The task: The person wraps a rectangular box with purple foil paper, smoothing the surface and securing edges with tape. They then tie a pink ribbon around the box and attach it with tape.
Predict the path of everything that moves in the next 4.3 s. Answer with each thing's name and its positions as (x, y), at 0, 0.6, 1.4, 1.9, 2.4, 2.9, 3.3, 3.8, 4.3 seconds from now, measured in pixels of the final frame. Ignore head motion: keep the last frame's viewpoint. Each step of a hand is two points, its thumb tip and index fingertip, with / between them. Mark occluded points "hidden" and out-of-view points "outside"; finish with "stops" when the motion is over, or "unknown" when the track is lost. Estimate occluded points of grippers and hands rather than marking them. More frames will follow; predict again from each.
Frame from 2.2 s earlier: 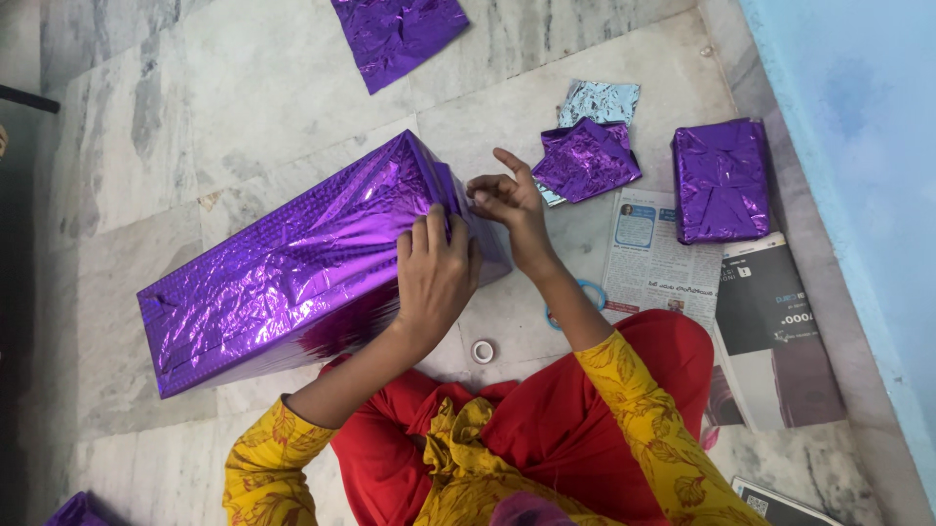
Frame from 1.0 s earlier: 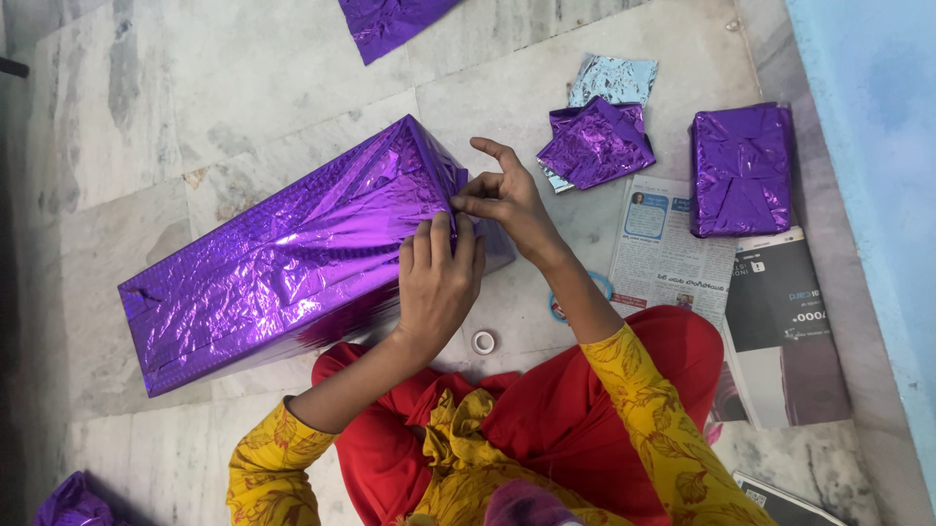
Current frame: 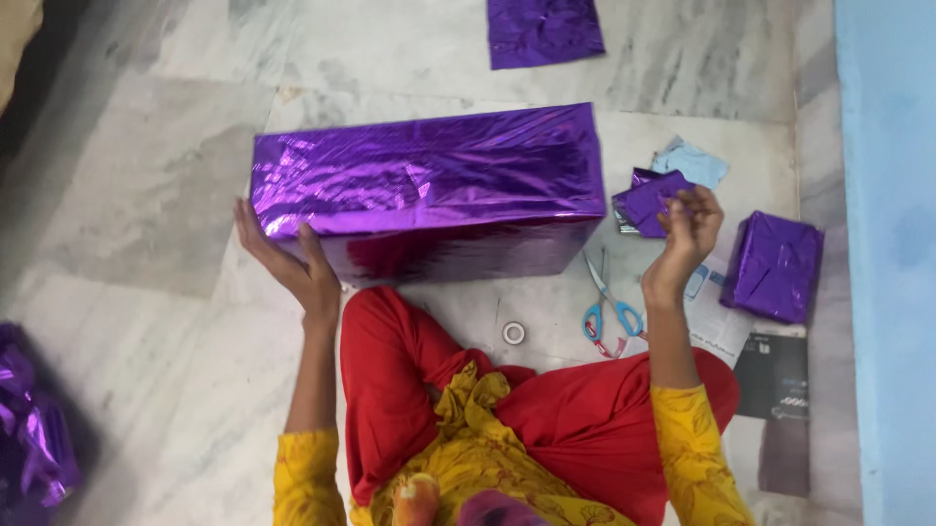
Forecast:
large purple foil-wrapped box: (431, 190) (406, 214) (418, 211) (438, 203) (478, 185) (480, 220) (505, 176) (577, 168) (590, 182)
left hand: (306, 223)/(246, 204) (258, 246)/(239, 220) (286, 240)/(273, 219) (334, 276)/(328, 255) (360, 266)/(344, 239) (355, 289)/(343, 252) (391, 270)/(392, 256) (412, 247)/(422, 232) (428, 206)/(443, 210)
right hand: (675, 207)/(698, 191) (543, 229)/(592, 190) (465, 209)/(479, 165) (613, 197)/(621, 160) (675, 201)/(645, 181) (641, 232)/(632, 212) (585, 216)/(572, 185) (638, 233)/(631, 218) (662, 252)/(647, 238)

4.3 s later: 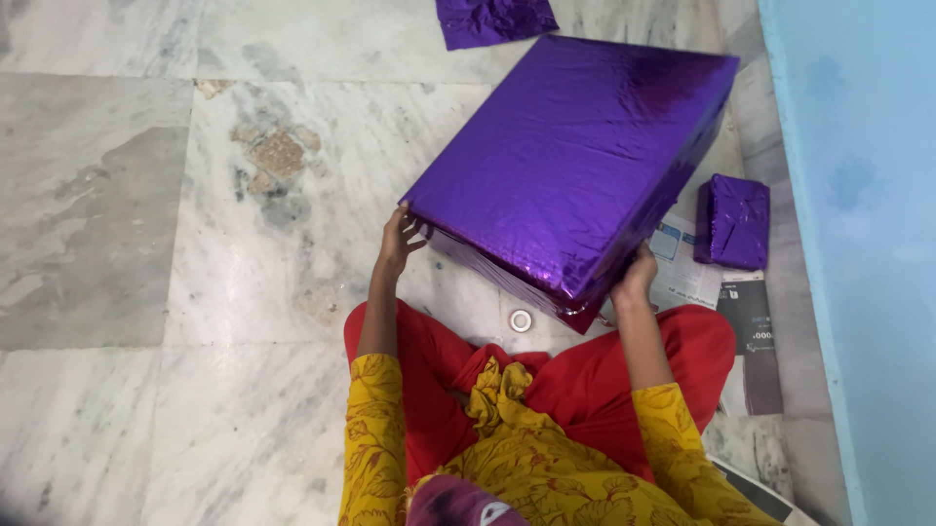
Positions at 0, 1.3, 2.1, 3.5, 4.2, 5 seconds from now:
large purple foil-wrapped box: (573, 172) (478, 156) (556, 159) (486, 184) (463, 201) (465, 203)
left hand: (403, 201)/(409, 203) (358, 219)/(362, 217) (605, 280)/(583, 235) (328, 277)/(359, 237) (295, 304)/(331, 258) (321, 268)/(339, 241)
right hand: (642, 236)/(622, 224) (592, 213)/(556, 210) (583, 252)/(568, 240) (618, 199)/(598, 199) (641, 196)/(598, 184) (620, 205)/(615, 204)

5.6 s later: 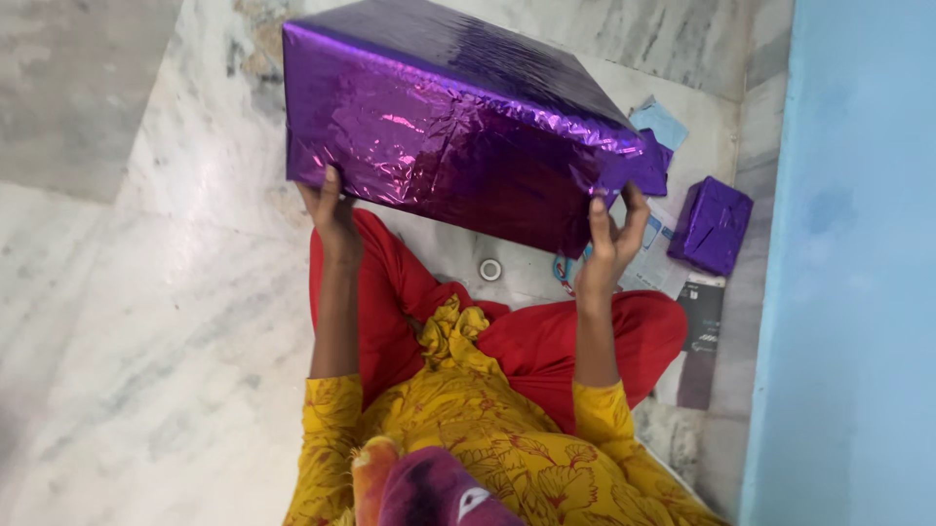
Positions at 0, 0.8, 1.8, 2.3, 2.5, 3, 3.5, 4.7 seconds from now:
large purple foil-wrapped box: (456, 124) (432, 144) (438, 82) (439, 73) (436, 70) (434, 59) (433, 57) (400, 153)
left hand: (329, 168)/(302, 144) (265, 144)/(242, 121) (536, 136)/(542, 96) (570, 134)/(573, 52) (571, 127)/(570, 50) (591, 90)/(560, 2) (605, 126)/(602, 35) (173, 102)/(219, 102)
right hand: (600, 200)/(628, 180) (571, 212)/(583, 204) (589, 150)/(590, 147) (608, 128)/(606, 129) (674, 126)/(681, 127) (675, 136)/(680, 131) (608, 111)/(623, 105) (514, 258)/(548, 229)

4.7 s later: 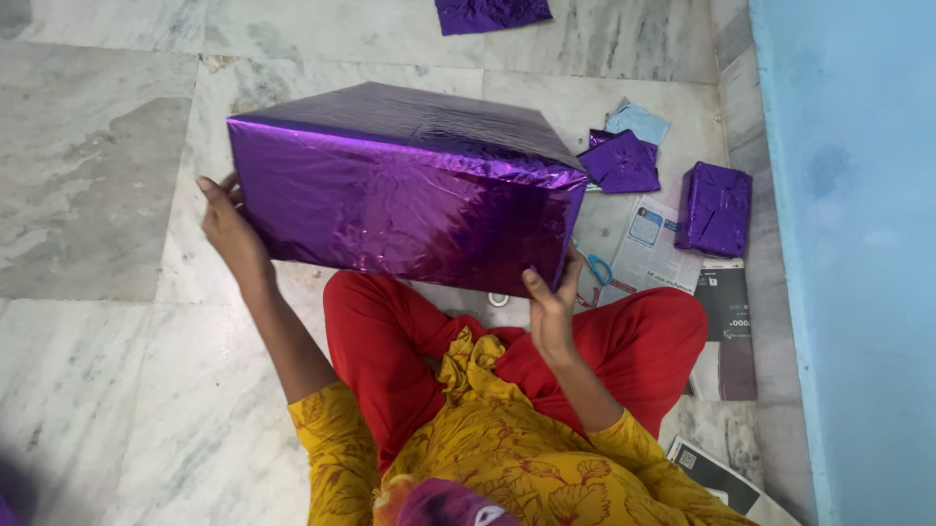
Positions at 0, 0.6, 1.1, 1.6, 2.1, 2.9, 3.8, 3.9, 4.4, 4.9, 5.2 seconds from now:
large purple foil-wrapped box: (407, 190) (463, 142) (466, 141) (468, 149) (474, 136) stops
pink ribbon: hidden hidden hidden hidden hidden (690, 379) (664, 281) (646, 271) (576, 231) (505, 202) (482, 209)
left hand: (202, 186)/(240, 177) (345, 204)/(369, 212) (352, 201)/(379, 210) (373, 201)/(364, 192) (551, 207)/(548, 186) (714, 351)/(724, 348) (659, 292)/(659, 295) (636, 288)/(639, 292) (566, 269)/(572, 274) (502, 242)/(511, 253) (479, 242)/(494, 254)
right hand: (528, 270)/(557, 236) (543, 251)/(569, 233) (535, 267)/(558, 243) (576, 227)/(569, 213) (787, 345)/(787, 338) (688, 376)/(692, 377) (710, 226)/(711, 224) (690, 209)/(689, 209) (612, 144)/(606, 145) (514, 111)/(511, 113) (478, 134)/(484, 134)

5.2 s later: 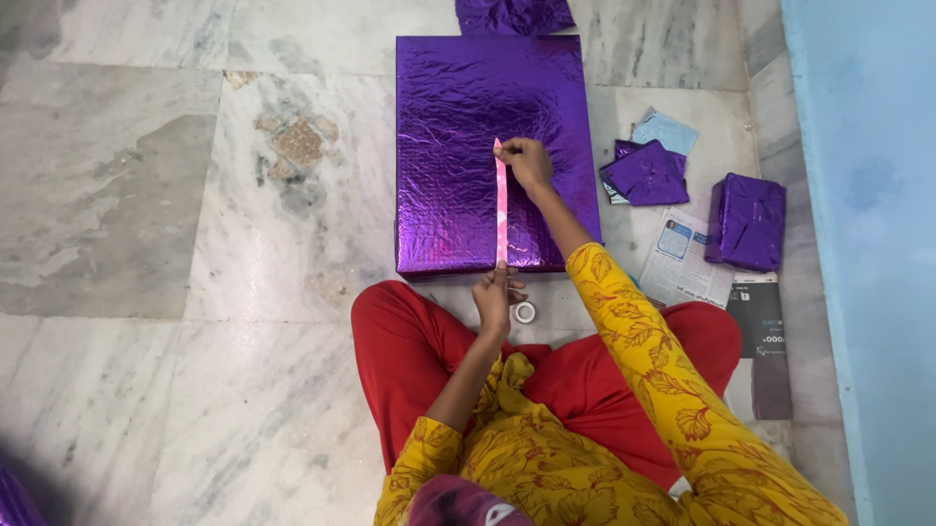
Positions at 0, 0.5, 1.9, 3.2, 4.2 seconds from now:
pink ribbon: (502, 226) (503, 228) (511, 245) (563, 242) (549, 280)
left hand: (500, 261)/(515, 272) (504, 267)/(517, 273) (510, 295)/(521, 293) (546, 280)/(542, 266) (557, 296)/(565, 277)
right hand: (494, 150)/(501, 149) (491, 150)/(498, 147) (512, 148)/(512, 143) (576, 157)/(575, 144) (575, 265)/(577, 245)

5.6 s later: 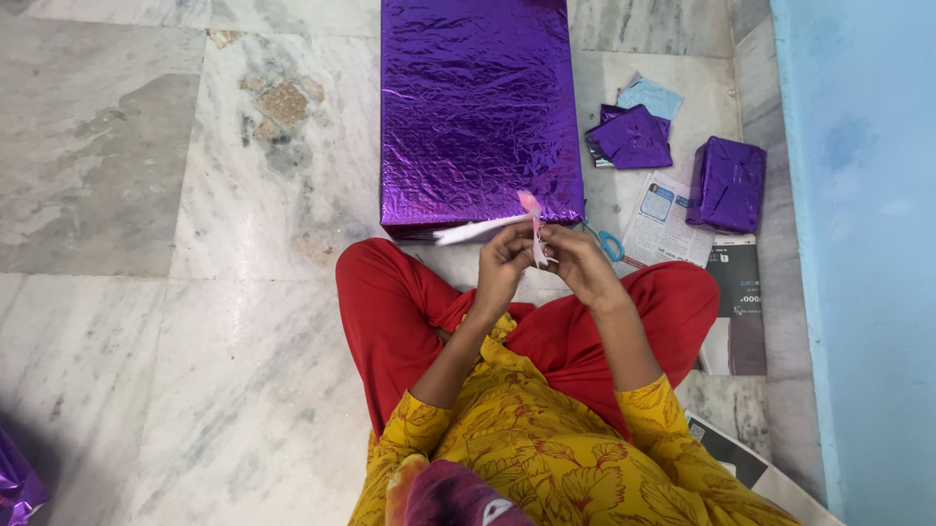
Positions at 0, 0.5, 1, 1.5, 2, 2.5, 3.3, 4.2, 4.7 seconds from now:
pink ribbon: (532, 222) (533, 220) (536, 235) (528, 223) (528, 223) (521, 222) (523, 241) (516, 239) (515, 221)
left hand: (537, 249)/(540, 227) (536, 251)/(533, 231) (536, 253)/(543, 241) (535, 249)/(537, 234) (523, 237)/(529, 234) (513, 238)/(520, 228) (509, 248)/(525, 237) (512, 235)/(519, 237) (502, 240)/(503, 233)
right hand: (551, 232)/(538, 232) (540, 236)/(535, 222) (551, 234)/(547, 228) (555, 244)/(547, 224) (550, 247)/(554, 237) (540, 257)/(537, 249) (542, 260)/(538, 250) (538, 274)/(528, 263) (524, 247)/(518, 240)

